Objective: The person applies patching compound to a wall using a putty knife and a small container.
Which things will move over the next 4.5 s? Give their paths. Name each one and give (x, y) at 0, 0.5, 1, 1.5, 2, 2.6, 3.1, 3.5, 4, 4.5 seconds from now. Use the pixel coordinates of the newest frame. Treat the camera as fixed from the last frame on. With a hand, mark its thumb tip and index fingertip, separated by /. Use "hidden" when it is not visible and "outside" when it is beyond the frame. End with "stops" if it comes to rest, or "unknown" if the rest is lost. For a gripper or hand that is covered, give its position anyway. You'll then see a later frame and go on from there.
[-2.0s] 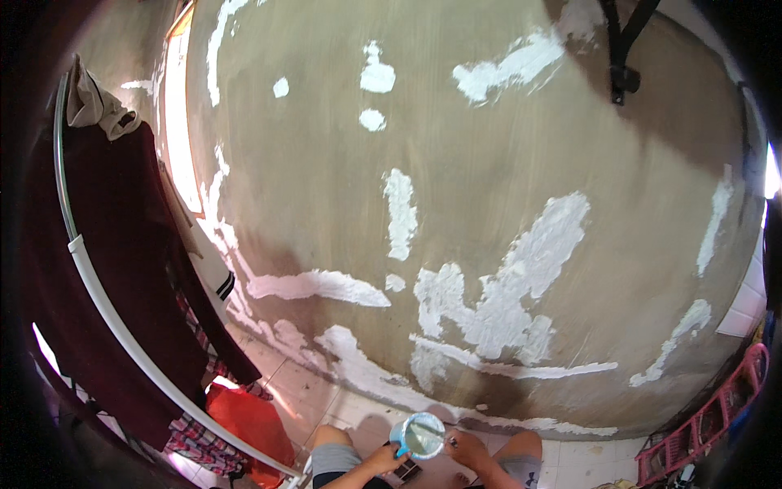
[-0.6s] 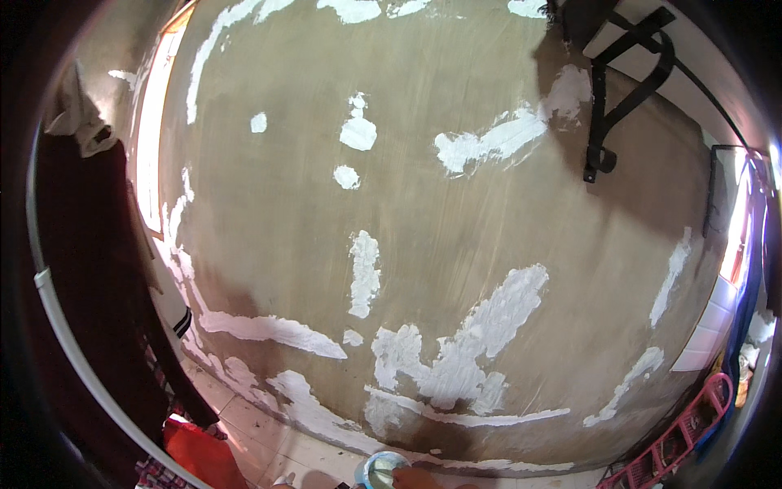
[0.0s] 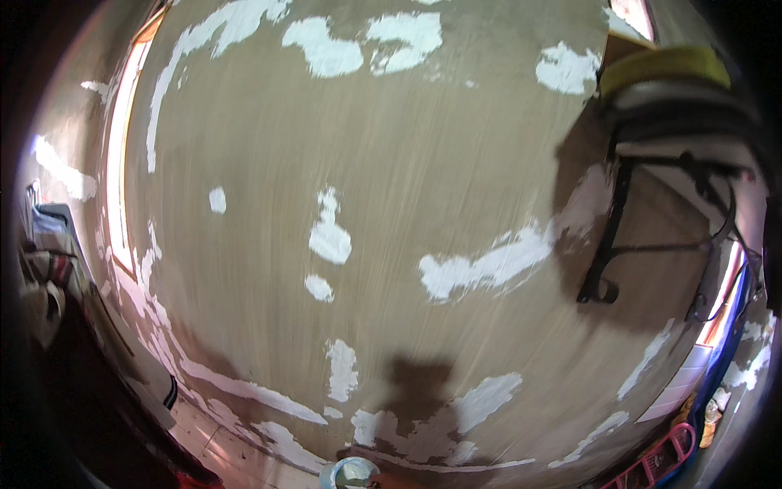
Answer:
blue plastic dipper with handle: (353, 474) (348, 466) (312, 455) (315, 401) (312, 430) (300, 440) (312, 441) stops
putty knife with black handle: outside (353, 477) (325, 450) (375, 395) (516, 90) (506, 64) (501, 66) (489, 63) (485, 54) (507, 43)
left hand: outside outside (300, 488)/(293, 481) (301, 444)/(299, 444) (295, 467)/(295, 466) (288, 480)/(288, 474) (297, 477)/(296, 476) stops
right hand: (366, 480)/(367, 478) (363, 480)/(363, 473) (339, 455)/(339, 455) (411, 398)/(400, 405) (544, 131)/(531, 123) (507, 101)/(511, 80) (500, 100)/(508, 81) (487, 93)/(495, 75) (483, 83)/(491, 66) (508, 74)/(515, 57)

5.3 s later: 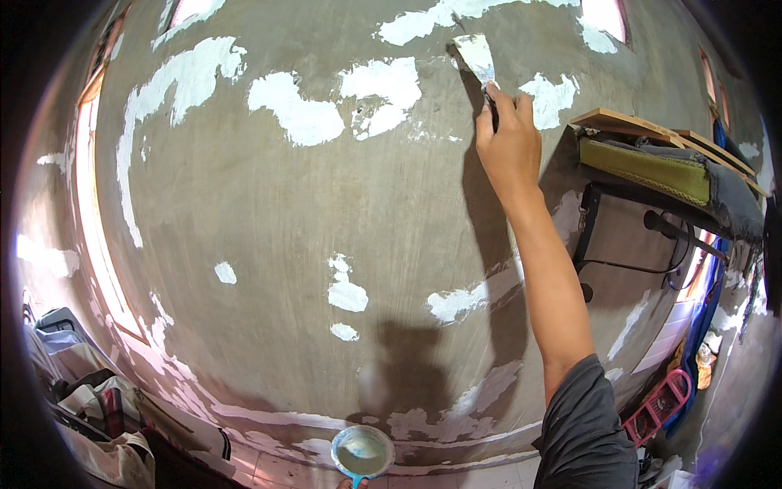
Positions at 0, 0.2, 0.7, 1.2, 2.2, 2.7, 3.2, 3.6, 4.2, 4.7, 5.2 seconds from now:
blue plastic dipper with handle: (362, 452) (360, 452) (356, 453) (352, 456) (354, 456) (350, 451) (316, 415) (349, 356) (416, 343) (431, 344) (415, 342)
putty knife with black handle: (485, 78) (479, 102) (472, 98) (464, 82) (483, 96) (482, 84) (496, 133) (483, 107) (469, 78) (457, 80) (457, 81)
left hand: (362, 483)/(361, 482) (362, 481)/(362, 481) (358, 483)/(356, 482) (356, 487)/(354, 487) (360, 485)/(358, 484) (356, 487)/(353, 484) (332, 465)/(343, 463) outside/(412, 427) outside/(492, 443) outside/(494, 448) outside/(480, 439)
right hand: (488, 111)/(491, 91) (488, 137)/(488, 117) (481, 131)/(480, 111) (472, 109)/(472, 90) (489, 120)/(493, 103) (487, 110)/(489, 94) (506, 165)/(505, 145) (498, 134)/(496, 116) (479, 95)/(479, 81) (473, 100)/(470, 84) (476, 101)/(471, 85)

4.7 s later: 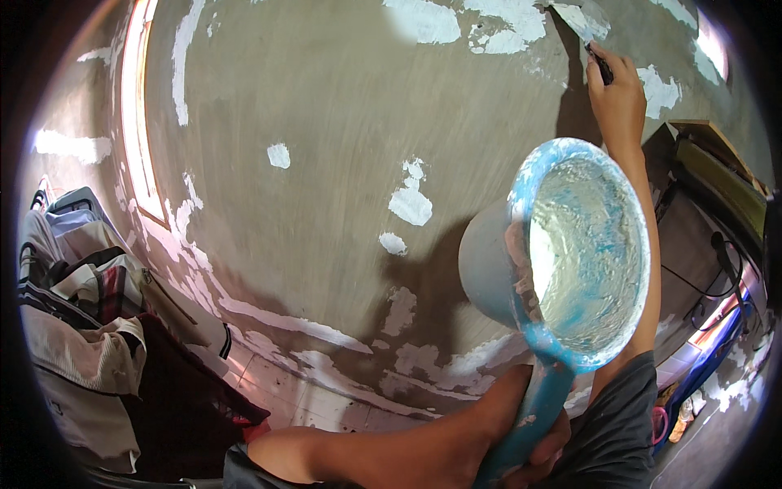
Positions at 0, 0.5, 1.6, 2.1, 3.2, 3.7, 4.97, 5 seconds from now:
blue plastic dipper with handle: (562, 262) (554, 253) (544, 247) (414, 294) (309, 324) (282, 279) (318, 285) (317, 285)
putty knife with black handle: (584, 37) (585, 38) (588, 47) (583, 46) (490, 238) (406, 347) (401, 359) (401, 359)
left hand: outside/(575, 400) outside/(574, 386) outside/(559, 393) (385, 396)/(417, 364) (332, 388)/(329, 378) (344, 332)/(320, 324) (365, 334)/(351, 324) (366, 334)/(351, 324)
right hand: (595, 61)/(594, 46) (598, 63)/(596, 47) (600, 74)/(599, 59) (591, 73)/(593, 57) (518, 264)/(497, 258) (440, 371)/(422, 370) (434, 396)/(405, 388) (433, 396)/(404, 388)

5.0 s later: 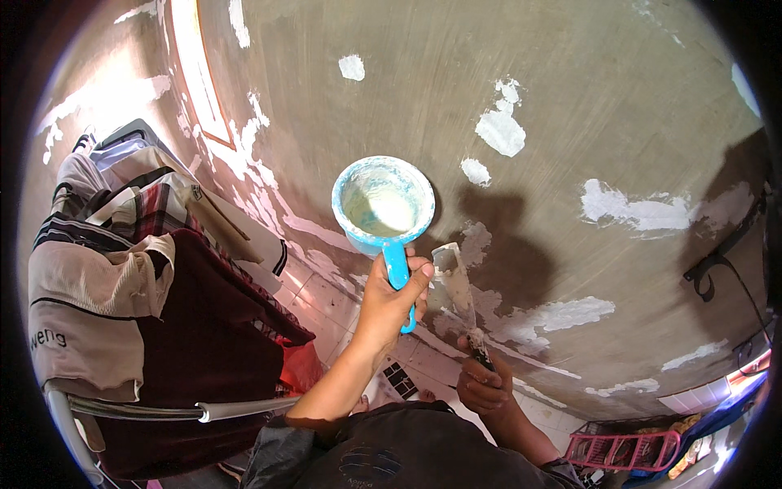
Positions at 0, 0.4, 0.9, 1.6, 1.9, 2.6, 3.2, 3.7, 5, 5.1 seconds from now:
blue plastic dipper with handle: (384, 205) (365, 205) (381, 210) (428, 272) (431, 274) (437, 264) (400, 255) (390, 267) (396, 274) (397, 273)
putty knife with black handle: (463, 303) (473, 296) (483, 292) (456, 278) (443, 295) (478, 279) (649, 148) hidden hidden hidden
left hand: (430, 268)/(415, 254) (417, 268)/(396, 251) (395, 269)/(404, 267) (416, 342)/(417, 327) (421, 344)/(421, 327) (446, 324)/(445, 324) (398, 306)/(403, 304) (390, 317)/(394, 314) (393, 319)/(396, 321) (395, 319)/(396, 322)
right hand: (487, 352)/(459, 337) (492, 343)/(466, 328) (504, 327)/(481, 313) (470, 320)/(472, 300) (467, 323)/(470, 305) (521, 293)/(510, 288) (653, 205)/(651, 177) unknown

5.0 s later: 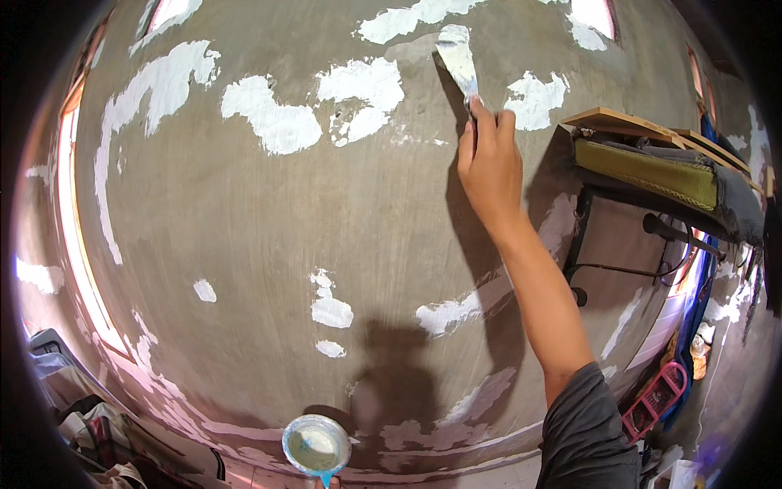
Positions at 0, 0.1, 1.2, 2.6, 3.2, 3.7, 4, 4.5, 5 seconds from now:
blue plastic dipper with handle: (316, 447) (317, 446) (322, 447) (326, 444) (324, 446) (316, 445) (290, 416) (209, 358) (223, 340)
putty knife with black handle: (467, 83) (471, 86) (469, 101) (494, 100) (493, 106) (484, 150) (452, 268) (369, 369) (357, 382)
left hand: (335, 482)/(340, 483) (337, 481)/(340, 483) (342, 482)/(339, 476) (344, 479)/(346, 479) (345, 482)/(346, 481) (341, 482)/(344, 480) (320, 457)/(322, 454) (317, 393)/(270, 383) (325, 375)/(280, 366)
right hand: (471, 130)/(476, 105) (475, 131)/(479, 107) (473, 140)/(478, 118) (503, 129)/(506, 112) (510, 130)/(501, 134) (506, 176)/(496, 182) (471, 299)/(450, 312) (390, 389)/(379, 397) (378, 404)/(375, 404)

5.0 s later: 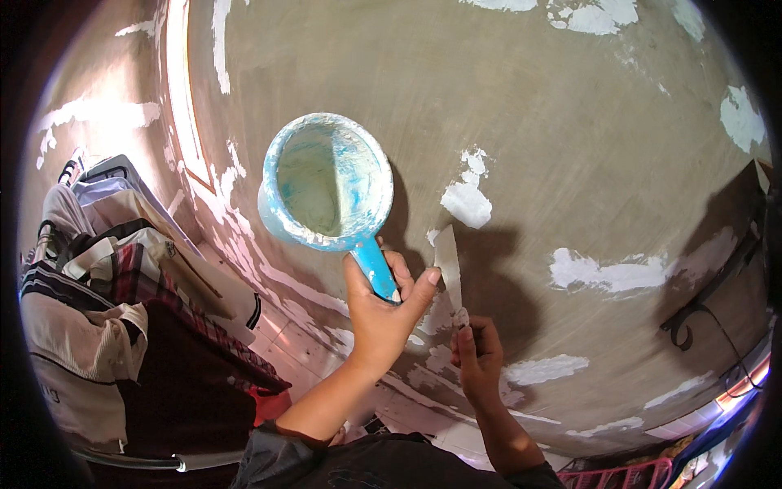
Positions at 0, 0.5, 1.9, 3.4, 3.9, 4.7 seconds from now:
blue plastic dipper with handle: (326, 186) (334, 185) (394, 301) (377, 334) (366, 345) (367, 351)
putty knife with black handle: (455, 293) (456, 297) (427, 325) (673, 209) hidden (676, 46)
left hand: (433, 273)/(384, 241) (422, 265)/(386, 243) (384, 361)/(393, 360) (359, 368)/(369, 381) (357, 374)/(363, 382) (358, 376)/(365, 394)
right hand: (465, 330)/(459, 327) (466, 331)/(458, 330) (453, 355)/(455, 334) (677, 265)/(672, 240) (716, 86)/(718, 69) (670, 84)/(678, 64)

